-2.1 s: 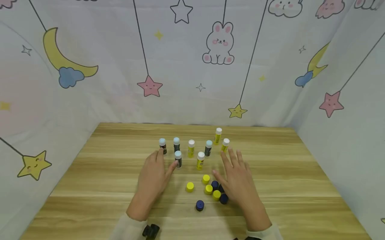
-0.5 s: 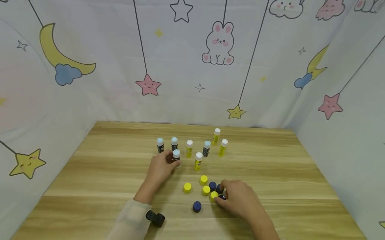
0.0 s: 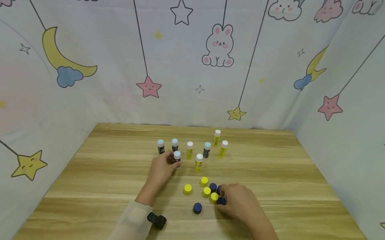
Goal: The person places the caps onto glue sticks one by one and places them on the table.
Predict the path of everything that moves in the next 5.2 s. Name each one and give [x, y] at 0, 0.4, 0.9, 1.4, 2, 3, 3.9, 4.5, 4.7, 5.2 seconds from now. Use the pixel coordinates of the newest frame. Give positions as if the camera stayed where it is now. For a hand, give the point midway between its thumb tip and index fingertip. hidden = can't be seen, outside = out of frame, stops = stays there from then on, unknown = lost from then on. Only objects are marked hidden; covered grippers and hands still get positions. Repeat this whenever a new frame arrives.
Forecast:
dark blue glue stick: [177, 159] [177, 159] [177, 160] [179, 158] [184, 160] [187, 164] [187, 164] [188, 164] [190, 164] [193, 165]
dark blue cap: [221, 201] [222, 201] [226, 192] [220, 173] [212, 163] [204, 163] stops
left hand: [177, 158] [177, 158] [177, 157] [178, 156] [185, 160] [187, 163] [188, 164] [189, 164] [190, 165] [193, 165]
right hand: [215, 201] [216, 203] [219, 193] [215, 174] [207, 162] [199, 162] [198, 163] [198, 163] stops

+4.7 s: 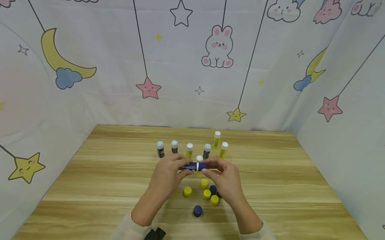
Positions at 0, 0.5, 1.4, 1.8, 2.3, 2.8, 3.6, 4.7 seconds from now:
dark blue glue stick: [189, 166] [193, 167] [194, 167] [194, 164] [194, 163] [206, 158] [254, 151] [284, 153]
dark blue cap: [203, 167] [205, 167] [205, 167] [205, 163] [205, 161] [219, 154] [265, 145] [292, 146]
left hand: [190, 167] [193, 167] [194, 167] [194, 163] [195, 163] [190, 163] [179, 164] [177, 165]
right hand: [199, 165] [201, 166] [201, 166] [201, 162] [202, 159] [216, 153] [256, 141] [282, 143]

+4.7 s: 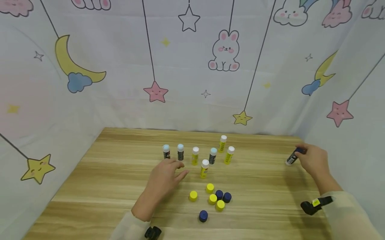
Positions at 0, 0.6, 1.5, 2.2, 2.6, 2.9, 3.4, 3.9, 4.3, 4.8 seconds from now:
left hand: [183, 169] [183, 169] [172, 163] [163, 159] [164, 154] stops
right hand: [290, 148] [294, 149] [267, 152] [235, 166] [224, 174] [221, 180] [221, 189] [220, 195] [222, 195] [225, 189]

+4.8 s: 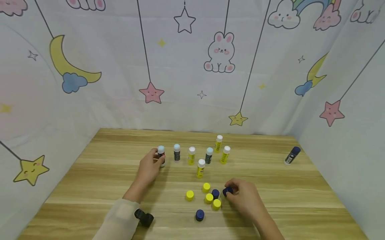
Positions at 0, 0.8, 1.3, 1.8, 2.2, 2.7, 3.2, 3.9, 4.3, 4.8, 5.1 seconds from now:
dark blue glue stick: [161, 155] [168, 160] [178, 168] [183, 172] [186, 174] [188, 175] [188, 175] [190, 177] [192, 177] stops
dark blue cap: [227, 191] [228, 178] [220, 174] [212, 172] [208, 172] [205, 174] [205, 175] stops
left hand: [161, 152] [170, 159] [179, 167] [184, 172] [187, 175] [188, 175] [187, 176] [188, 177] stops
right hand: [221, 189] [223, 177] [215, 171] [208, 169] [205, 170] [202, 173] [201, 174] stops

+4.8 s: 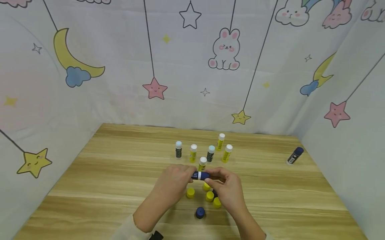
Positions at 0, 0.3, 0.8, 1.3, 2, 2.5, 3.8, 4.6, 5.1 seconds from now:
dark blue glue stick: [195, 175] [196, 176] [198, 177] [200, 176] [202, 177] [204, 180] [221, 176] [264, 173] [278, 165]
dark blue cap: [205, 176] [205, 176] [206, 177] [208, 176] [210, 177] [212, 179] [234, 173] [271, 166] [284, 158]
left hand: [190, 177] [191, 177] [193, 177] [195, 176] [197, 177] [200, 180] [188, 176] [176, 167] [173, 161]
right hand: [202, 174] [202, 175] [203, 176] [204, 175] [206, 176] [207, 179] [228, 171] [261, 164] [275, 155]

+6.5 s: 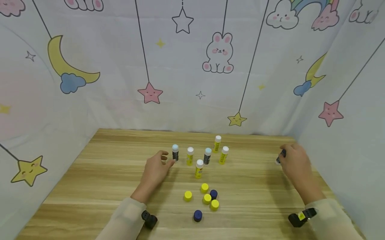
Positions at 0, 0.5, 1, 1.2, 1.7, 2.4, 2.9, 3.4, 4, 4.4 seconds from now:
dark blue glue stick: [175, 153] [175, 153] [175, 152] [175, 152] [175, 152] [174, 152] [173, 155] [171, 161] [173, 170] [174, 172]
left hand: [169, 155] [171, 154] [173, 153] [173, 152] [174, 151] [174, 151] [173, 151] [172, 156] [174, 166] [175, 169]
right hand: [275, 151] [255, 158] [244, 163] [239, 165] [227, 169] [218, 175] [213, 182] [209, 189] [207, 192] [208, 188]

